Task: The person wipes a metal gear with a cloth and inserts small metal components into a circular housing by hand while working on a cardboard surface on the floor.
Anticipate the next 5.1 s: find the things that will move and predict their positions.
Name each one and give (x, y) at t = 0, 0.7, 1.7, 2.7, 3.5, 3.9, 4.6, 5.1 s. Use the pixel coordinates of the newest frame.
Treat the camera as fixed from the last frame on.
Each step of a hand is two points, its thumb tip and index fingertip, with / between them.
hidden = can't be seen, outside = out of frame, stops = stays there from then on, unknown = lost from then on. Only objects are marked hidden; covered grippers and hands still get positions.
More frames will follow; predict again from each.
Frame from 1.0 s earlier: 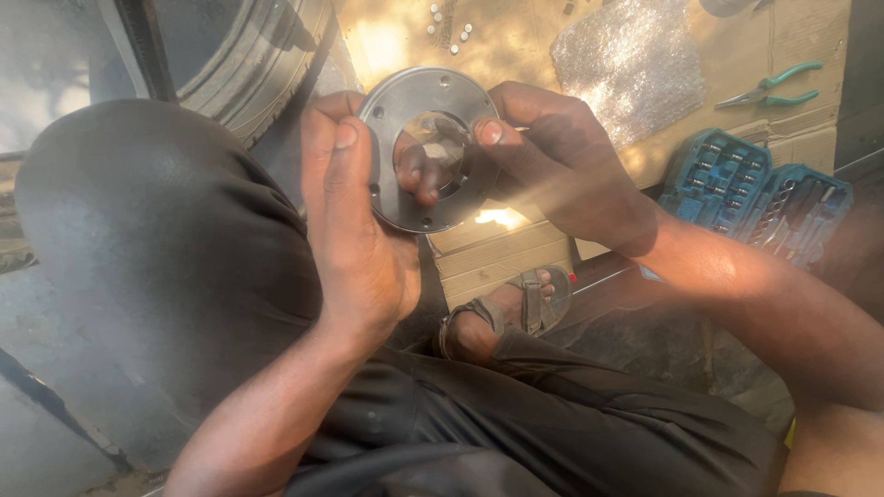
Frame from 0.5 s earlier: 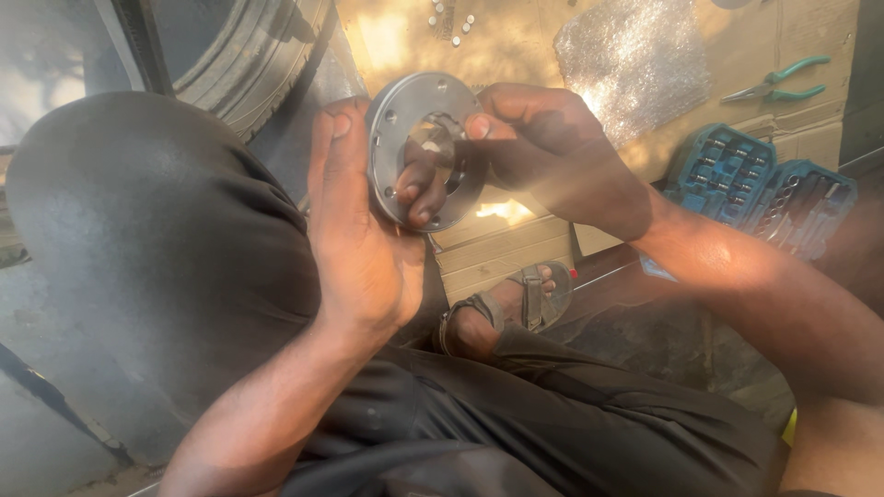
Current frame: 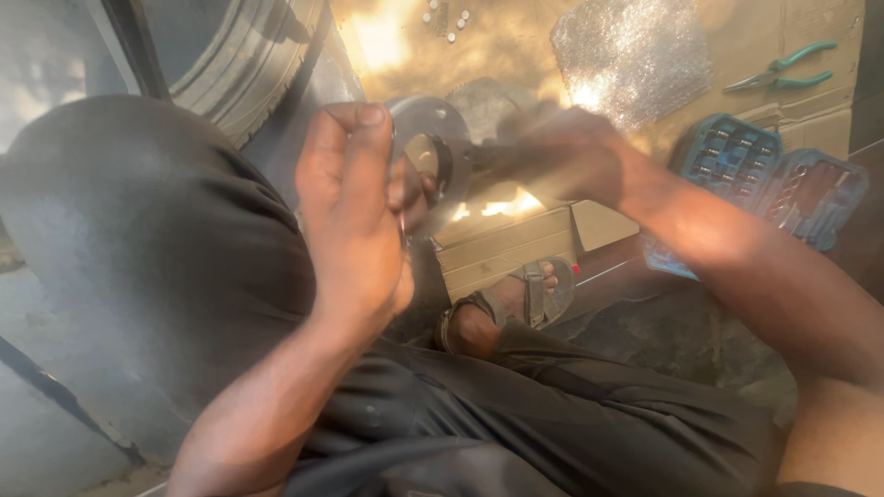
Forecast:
circular metal ring housing with bolt holes: (425, 163) (434, 167) (439, 167) (443, 139) (556, 81) (646, 76) (635, 54) (630, 61)
left hand: (374, 115)/(382, 131) (377, 115)/(389, 131) (387, 121)/(397, 133) (417, 135)/(417, 114) (559, 227)/(548, 187) (502, 239)/(522, 217) (507, 237)/(514, 193) (506, 238)/(516, 190)
right hand: (503, 177)/(504, 174) (473, 210)/(493, 186) (477, 87)/(426, 107) (455, 131)/(438, 99) (521, 102)/(537, 62) (613, 110)/(622, 56) (617, 100)/(624, 52) (622, 95)/(613, 42)

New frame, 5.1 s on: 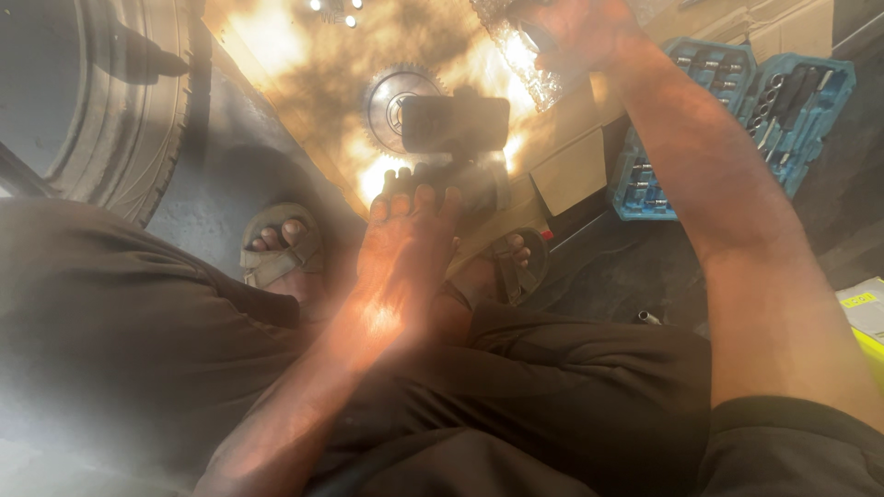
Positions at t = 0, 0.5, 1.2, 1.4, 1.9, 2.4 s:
circular metal ring housing with bolt holes: (532, 30) (546, 29) stops
left hand: (448, 240)/(445, 193) (450, 244)/(451, 196) (445, 241)/(454, 194) (435, 236)/(449, 194) (454, 241)/(457, 191) (405, 159)/(402, 140)
right hand: (544, 61)/(519, 11) (571, 50)/(578, 25) (558, 72)/(564, 67) (569, 70)/(568, 69) (483, 139)/(470, 108) (480, 167)/(464, 158)

